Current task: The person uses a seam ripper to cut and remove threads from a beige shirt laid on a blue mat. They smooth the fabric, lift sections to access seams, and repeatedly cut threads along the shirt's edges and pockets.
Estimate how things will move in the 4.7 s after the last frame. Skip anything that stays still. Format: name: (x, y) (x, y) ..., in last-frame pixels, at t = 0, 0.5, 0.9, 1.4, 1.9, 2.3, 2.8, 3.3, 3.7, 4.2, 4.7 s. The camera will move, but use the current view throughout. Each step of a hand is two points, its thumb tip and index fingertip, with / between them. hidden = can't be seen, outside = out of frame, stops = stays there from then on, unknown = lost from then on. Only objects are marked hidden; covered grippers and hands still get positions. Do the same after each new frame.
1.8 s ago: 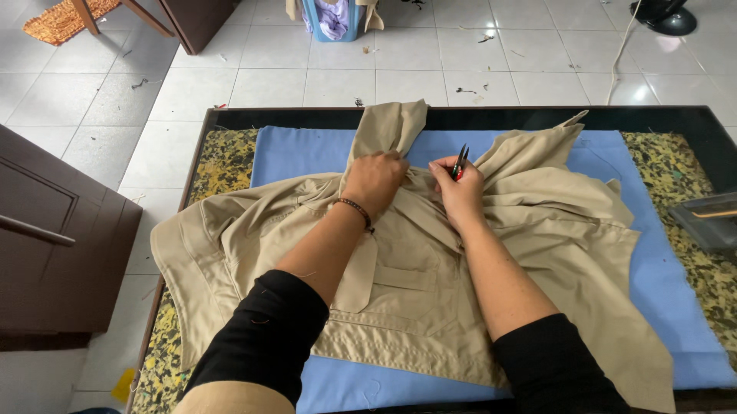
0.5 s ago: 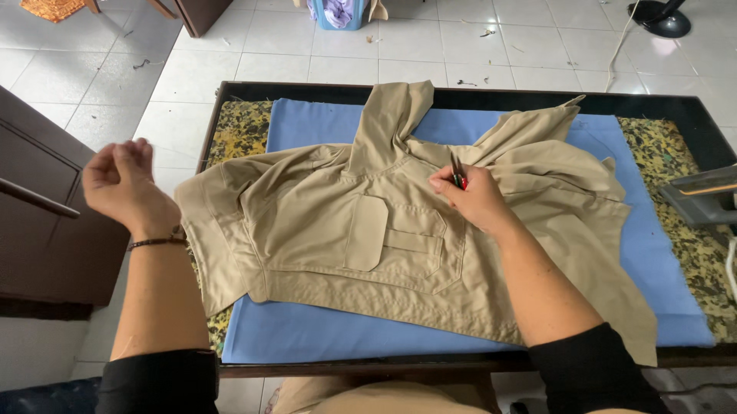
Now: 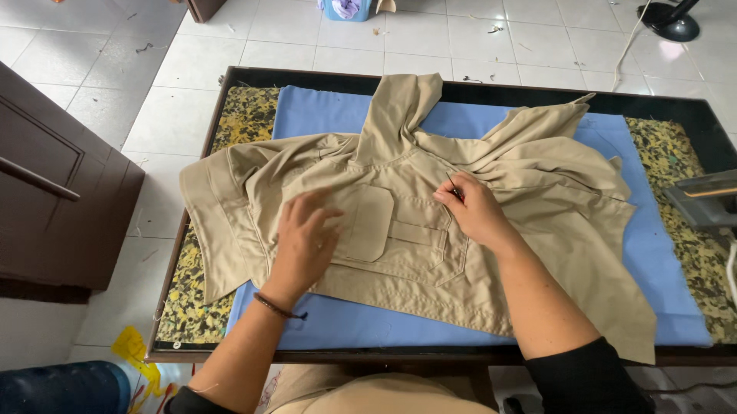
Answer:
beige shirt: (424, 224) (424, 224) (417, 218) (418, 210) (410, 222) (406, 224) (412, 224) (398, 223) (399, 223) (394, 215) (394, 215)
black and red thread snips: (455, 190) (412, 183) (370, 121) (454, 193) (559, 282) (616, 208) (709, 320) (654, 281) (538, 253) (539, 253) (541, 242)
left hand: (336, 224)/(339, 211) (351, 246)/(351, 226) (218, 217)/(171, 198) (193, 202)/(194, 192) (180, 197)/(183, 193) (167, 170)/(167, 170) (310, 184)/(311, 171) (379, 251)/(384, 183) (398, 269)/(402, 190) (463, 246)/(457, 241) (465, 246)/(458, 239)
right hand: (438, 194)/(441, 196) (390, 191)/(392, 186) (387, 114)/(369, 118) (499, 105)/(509, 108) (529, 279)/(539, 263) (599, 204)/(613, 200) (682, 307)/(676, 314) (621, 265)/(648, 269) (520, 251)/(532, 230) (517, 254)/(534, 236) (533, 245)/(536, 223)

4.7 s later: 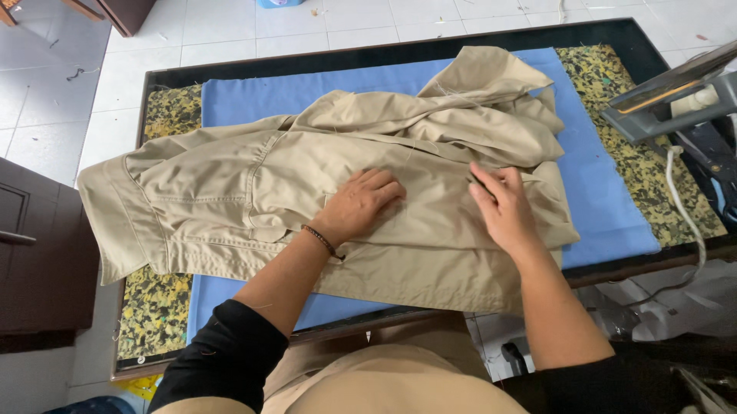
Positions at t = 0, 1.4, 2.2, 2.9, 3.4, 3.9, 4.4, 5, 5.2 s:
black and red thread snips: (479, 185) (423, 222) (408, 217) (420, 219) (419, 219) (431, 216) (424, 221) (404, 223) (408, 219)
left hand: (403, 204)/(397, 198) (397, 222)/(389, 219) (395, 209)/(382, 211) (384, 209)/(377, 211) (322, 180)/(325, 185) (370, 223)/(372, 204) (390, 215)/(380, 220) (383, 209)/(375, 212) (376, 209)/(371, 214)
right hand: (471, 189)/(472, 168) (416, 223)/(421, 218) (407, 219)/(412, 214) (405, 220)/(413, 215) (405, 218)/(411, 212) (413, 213)/(421, 207) (408, 221)/(414, 211) (400, 224)/(406, 220) (403, 219)/(408, 218)

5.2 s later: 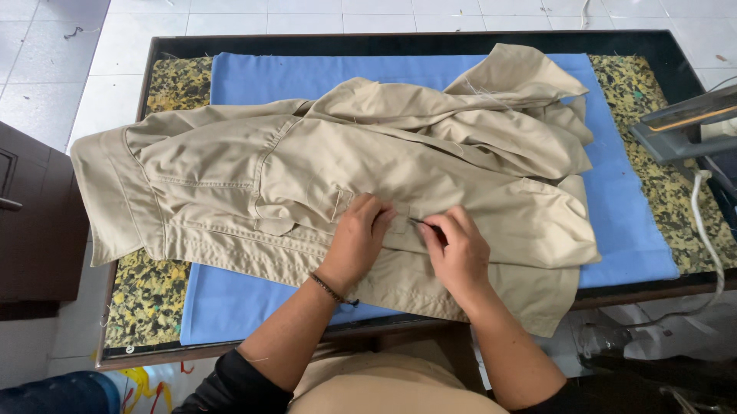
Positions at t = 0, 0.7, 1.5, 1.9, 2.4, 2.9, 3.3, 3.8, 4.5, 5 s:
black and red thread snips: (426, 225) (443, 227) (418, 229) (419, 231) (419, 230) (417, 229) (444, 223) (438, 222) (433, 221) (429, 221)
left hand: (394, 212)/(388, 216) (394, 226)/(391, 228) (400, 225)/(390, 225) (333, 194)/(330, 190) (302, 184)/(303, 187) outside (158, 218)/(160, 212) (290, 238)/(292, 232) (129, 254)/(125, 259) (257, 227)/(255, 226)
right hand: (421, 224)/(426, 224) (427, 226)/(436, 221) (409, 236)/(415, 230) (407, 233)/(412, 229) (409, 232)/(413, 230) (409, 232)/(412, 231) (439, 224)/(436, 216) (438, 220)/(435, 214) (436, 223)/(434, 216) (430, 224)/(430, 217)

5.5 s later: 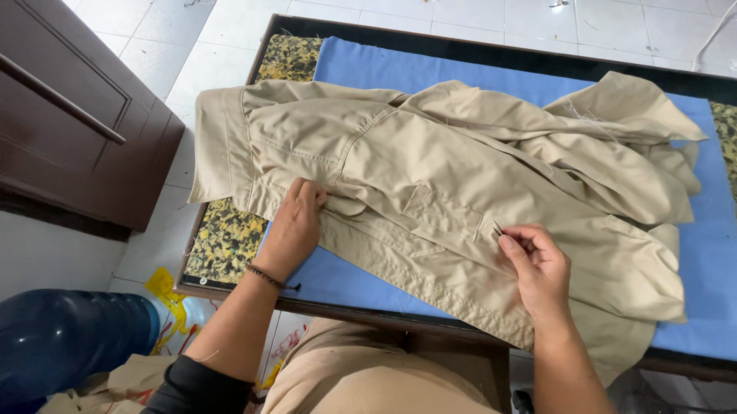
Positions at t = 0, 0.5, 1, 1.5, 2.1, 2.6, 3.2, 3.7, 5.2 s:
black and red thread snips: (502, 235) (375, 214) (347, 202) (346, 203) (393, 200) (425, 214) (496, 209) (501, 216) (540, 244)
left hand: (319, 195)/(318, 204) (336, 201)/(330, 203) (331, 196)/(324, 201) (333, 196)/(324, 202) (321, 213)/(322, 214) (353, 231)/(347, 234) (427, 226)/(431, 221) (449, 208)/(445, 212) (372, 193)/(371, 151)
right hand: (500, 238)/(502, 231) (363, 218)/(371, 209) (349, 209)/(358, 203) (347, 208)/(356, 204) (378, 201)/(387, 202) (410, 211)/(414, 211) (502, 206)/(496, 204) (509, 208)/(500, 208) (521, 237)/(521, 230)

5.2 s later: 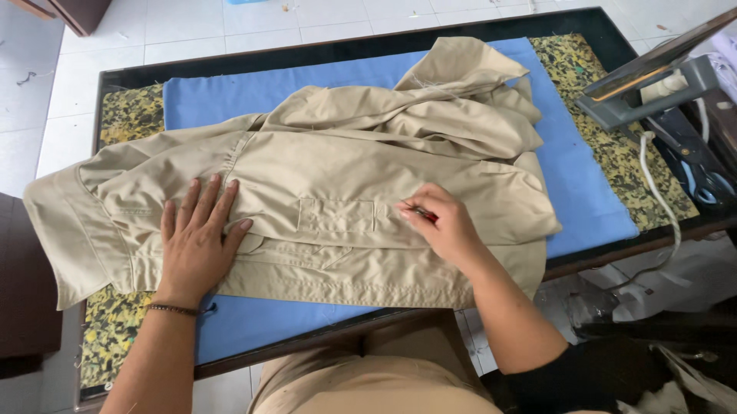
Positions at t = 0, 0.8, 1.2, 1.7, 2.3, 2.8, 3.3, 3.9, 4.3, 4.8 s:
black and red thread snips: (420, 212) (435, 234) (439, 224) (410, 215) (549, 222) (474, 220) (476, 221) (487, 211) (479, 221) (515, 225)
left hand: (251, 223)/(235, 183) (335, 221)/(337, 215) (382, 213)/(371, 217) (368, 201)/(363, 202) (276, 171)/(274, 167) (213, 152)/(229, 132) (369, 239)/(365, 180) (343, 231)/(335, 168) (337, 233)/(328, 169) (335, 232)/(328, 170)
right hand: (403, 212)/(401, 205) (413, 250)/(416, 246) (419, 229)/(423, 233) (401, 223)/(408, 207) (531, 219)/(534, 220) (477, 226)/(463, 202) (472, 234)/(446, 192) (490, 218)/(473, 198) (474, 222)/(470, 219) (495, 230)/(496, 225)

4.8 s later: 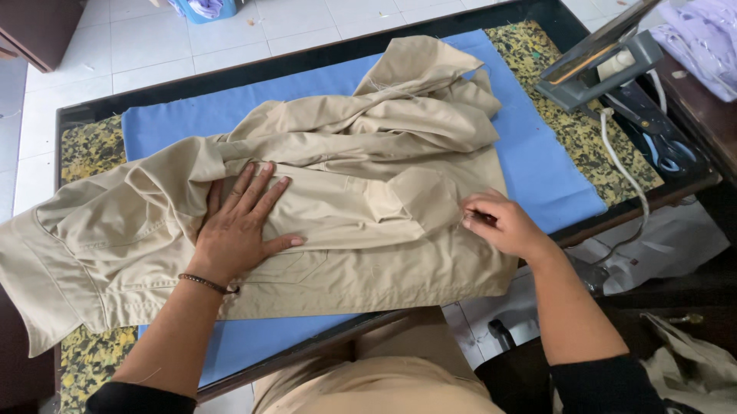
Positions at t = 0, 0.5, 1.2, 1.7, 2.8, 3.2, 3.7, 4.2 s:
black and red thread snips: (480, 215) (504, 227) (470, 222) (605, 275) (451, 233) (458, 236) (478, 190) (455, 206)
left hand: (303, 245)/(287, 183) (293, 246)/(276, 185) (403, 206)/(398, 186) (414, 195)/(411, 179) (407, 215)/(405, 216) (414, 224)/(414, 225) (405, 175)/(408, 179) (403, 176)/(405, 177)
right hand: (461, 223)/(463, 217) (474, 232)/(477, 229) (457, 231)/(462, 214) (571, 264)/(581, 281) (432, 233)/(437, 218) (432, 243)/(433, 216) (447, 197)/(455, 181) (449, 209)/(460, 203)

